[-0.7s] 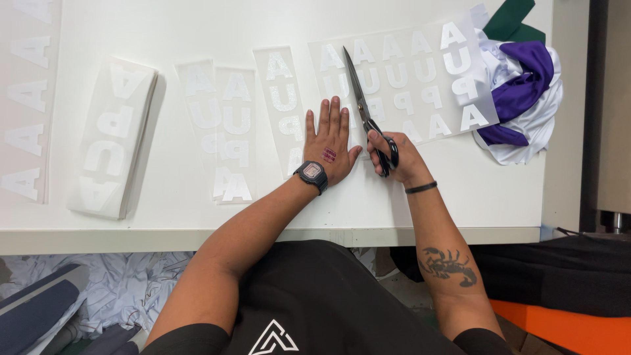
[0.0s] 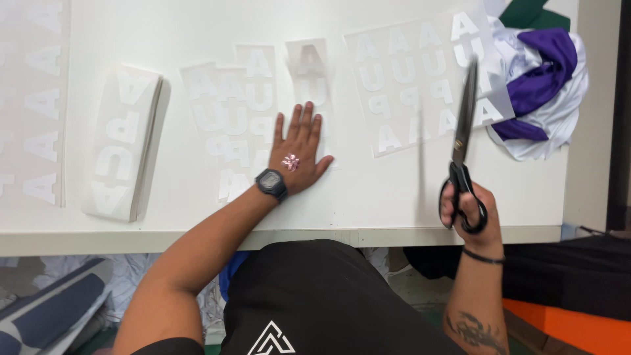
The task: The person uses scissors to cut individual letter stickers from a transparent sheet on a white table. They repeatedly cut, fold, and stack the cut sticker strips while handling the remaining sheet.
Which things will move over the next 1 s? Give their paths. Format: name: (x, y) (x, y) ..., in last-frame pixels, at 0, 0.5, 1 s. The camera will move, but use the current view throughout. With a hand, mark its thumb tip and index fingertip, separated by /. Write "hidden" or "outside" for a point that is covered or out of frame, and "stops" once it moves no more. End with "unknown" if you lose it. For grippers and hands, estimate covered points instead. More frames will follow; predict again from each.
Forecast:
black-handled scissors: (460, 158) (411, 233) (386, 248)
transparent letter sticker sheet: (424, 81) (424, 81) (383, 112)
AUPA letter sticker strip: (313, 97) (294, 102) (289, 101)
left hand: (331, 157)/(318, 113) (336, 144)/(323, 100) (334, 152)/(331, 119)
right hand: (472, 197)/(446, 194) (415, 267)/(401, 264) (391, 283)/(380, 285)

